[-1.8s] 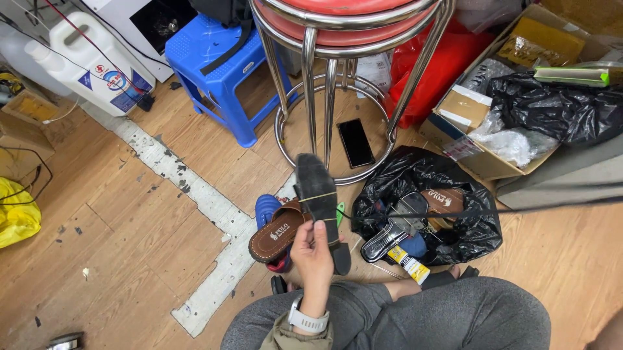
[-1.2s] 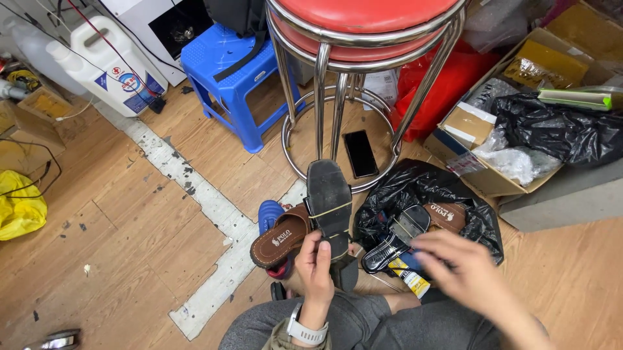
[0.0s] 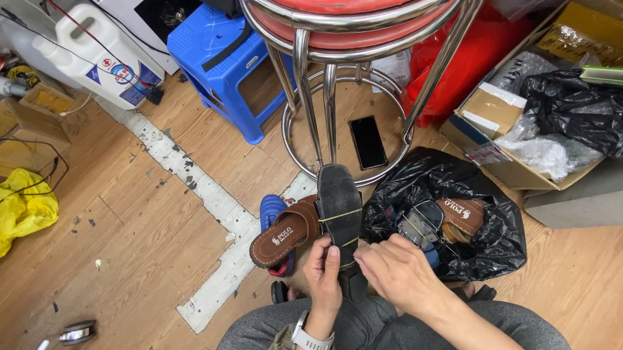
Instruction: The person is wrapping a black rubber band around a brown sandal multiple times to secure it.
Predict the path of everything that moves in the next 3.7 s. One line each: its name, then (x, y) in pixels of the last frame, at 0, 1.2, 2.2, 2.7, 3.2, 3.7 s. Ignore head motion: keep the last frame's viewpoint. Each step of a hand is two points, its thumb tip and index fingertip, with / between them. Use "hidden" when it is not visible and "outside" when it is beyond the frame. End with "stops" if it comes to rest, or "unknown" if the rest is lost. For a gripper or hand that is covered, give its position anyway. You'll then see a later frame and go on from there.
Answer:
black-soled sandal with yellow bands: (344, 231) (348, 230) (349, 233) (361, 236) (363, 236) (354, 232)
long black rubber band: (352, 252) (348, 252) (349, 255) (354, 259) (381, 260) (379, 258)
left hand: (333, 249)/(337, 242) (346, 257)/(343, 239) (349, 252)/(346, 242) (357, 260)/(350, 245) (360, 258)/(355, 244) (354, 251)/(349, 240)
right hand: (360, 256)/(359, 255) (357, 251)/(356, 247) (357, 262)/(360, 263) (364, 262)/(351, 254) (374, 260)/(379, 264) (385, 261)/(399, 267)

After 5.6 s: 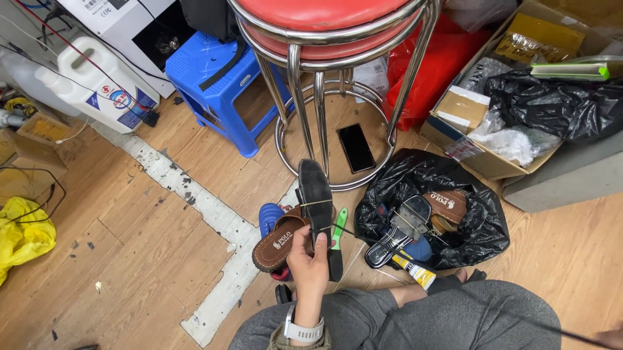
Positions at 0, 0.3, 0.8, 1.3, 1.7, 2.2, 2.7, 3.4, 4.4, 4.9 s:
black-soled sandal with yellow bands: (318, 217) (325, 219) (334, 223) (332, 223) (333, 220) (339, 221) (344, 222) (347, 222) (353, 222) (353, 223)
long black rubber band: (428, 269) (388, 268) (343, 244) (341, 245) (346, 239) (344, 239) (347, 240) (348, 241) (350, 238) (351, 235)
left hand: (322, 234)/(318, 227) (329, 242)/(323, 229) (335, 248)/(328, 237) (334, 249)/(331, 236) (332, 242)/(331, 228) (337, 247)/(331, 225) (341, 252)/(337, 225) (343, 251)/(341, 225) (348, 243)/(343, 226) (348, 245)/(344, 229)

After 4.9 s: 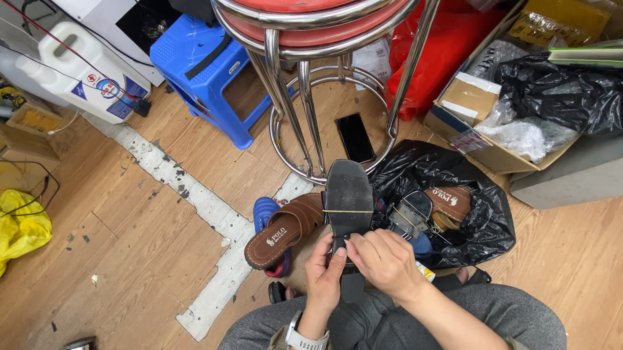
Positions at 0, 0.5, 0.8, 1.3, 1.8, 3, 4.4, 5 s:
black-soled sandal with yellow bands: (349, 226) (348, 225) (346, 226) (335, 225) (340, 233) (336, 285) (334, 207) (332, 211)
long black rubber band: (345, 241) (346, 244) (347, 246) (341, 244) (347, 240) (396, 253) (356, 234) (344, 232)
left hand: (342, 249)/(339, 232) (342, 250)/(344, 251) (342, 249)/(346, 240) (338, 248)/(319, 234) (338, 244)/(334, 233) (327, 289)/(323, 287) (334, 228)/(324, 219) (341, 228)/(324, 222)
right hand: (347, 241)/(354, 239) (352, 238)/(356, 237) (353, 235)/(353, 237) (346, 250)/(343, 240) (352, 246)/(347, 231) (438, 226)/(444, 234) (360, 226)/(362, 233) (343, 245)/(360, 253)

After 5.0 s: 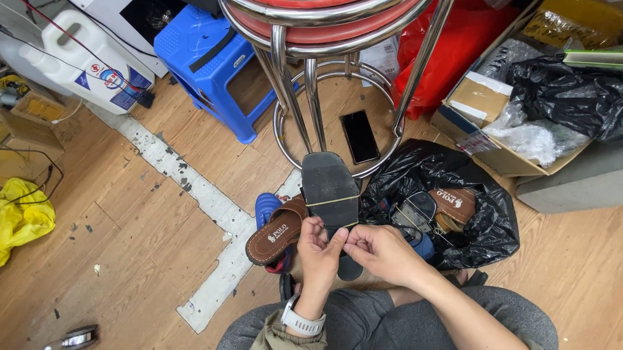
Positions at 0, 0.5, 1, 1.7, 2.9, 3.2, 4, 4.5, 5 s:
black-soled sandal with yellow bands: (335, 212) (338, 213) (341, 217) (347, 223) (350, 231) (337, 224) (308, 214) (328, 216) (332, 214)
long black rubber band: (347, 233) (345, 230) (345, 232) (347, 241) (363, 250) (360, 238) (426, 225) (360, 226) (345, 226)
left hand: (343, 230)/(326, 222) (344, 236)/(332, 220) (346, 236)/(336, 223) (348, 236)/(337, 230) (345, 241)/(339, 237) (332, 235)/(327, 231) (305, 226)/(299, 223) (328, 230)/(319, 227) (332, 231)/(321, 225)
right hand: (345, 247)/(362, 256) (349, 231)/(350, 226) (354, 237)/(360, 235) (352, 247)/(342, 235) (364, 252)/(390, 252) (369, 232)/(395, 244) (532, 199)/(577, 243) (371, 237)/(367, 219) (348, 225)/(350, 224)

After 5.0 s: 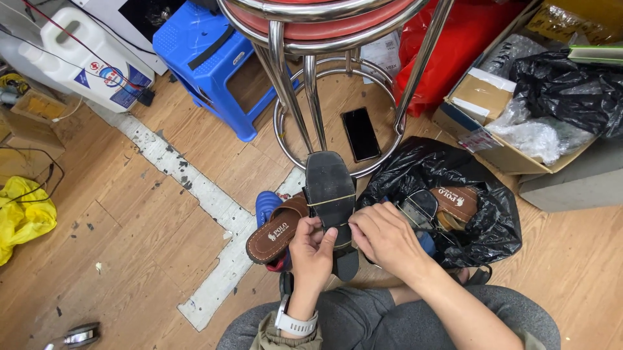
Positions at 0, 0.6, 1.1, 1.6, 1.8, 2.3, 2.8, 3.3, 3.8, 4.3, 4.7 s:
black-soled sandal with yellow bands: (333, 213) (328, 213) (333, 215) (336, 216) (337, 216) (335, 218) (339, 219) (343, 225) stops
long black rubber band: (347, 226) (341, 235) (343, 230) (339, 230) (340, 231) (340, 235) (344, 233) (349, 239) (340, 237) stops
left hand: (333, 230)/(323, 224) (330, 229)/(321, 222) (341, 233)/(327, 221) (342, 236)/(331, 220) (343, 237)/(331, 219) (341, 230)/(330, 225) (345, 232)/(332, 227) (348, 242)/(338, 228) (348, 239)/(334, 226) (351, 240)/(333, 226) (353, 242)/(336, 226)
right hand: (350, 224)/(352, 223) (344, 239)/(343, 237) (349, 235)/(344, 224) (346, 231)/(348, 229) (349, 227)/(355, 228) (349, 239)/(354, 240) (353, 239)/(341, 224) (357, 243)/(355, 239) (344, 245)/(346, 244) (349, 243)/(350, 244) (352, 244)/(351, 242)

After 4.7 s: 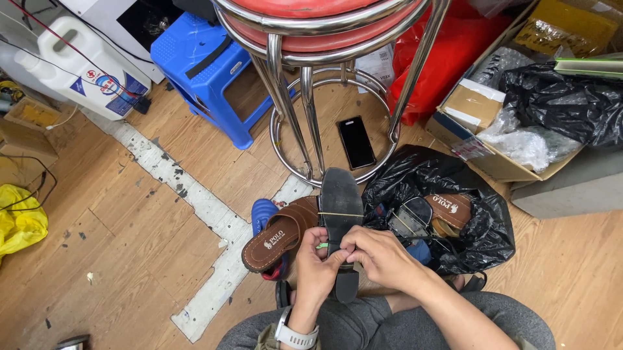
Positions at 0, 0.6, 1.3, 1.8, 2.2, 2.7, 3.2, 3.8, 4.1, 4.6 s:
long black rubber band: (339, 247) (338, 247) (339, 247) (338, 248) (338, 248) (339, 248) (351, 240) (344, 244) (339, 245) (338, 248)
left hand: (349, 250)/(332, 234) (351, 249)/(334, 235) (351, 251)/(334, 235) (351, 252)/(334, 234) (352, 251)/(335, 234) (350, 250)/(334, 233) (337, 246)/(336, 231) (343, 247)/(337, 233) (339, 248)/(336, 236) (337, 249)/(336, 241)
right hand: (348, 251)/(347, 249) (349, 254)/(345, 248) (347, 254)/(343, 249) (348, 253)/(344, 249) (348, 254)/(346, 248) (351, 251)/(346, 250) (351, 246)/(354, 234) (357, 242)/(344, 239) (353, 244)/(349, 242) (346, 256)/(336, 239)

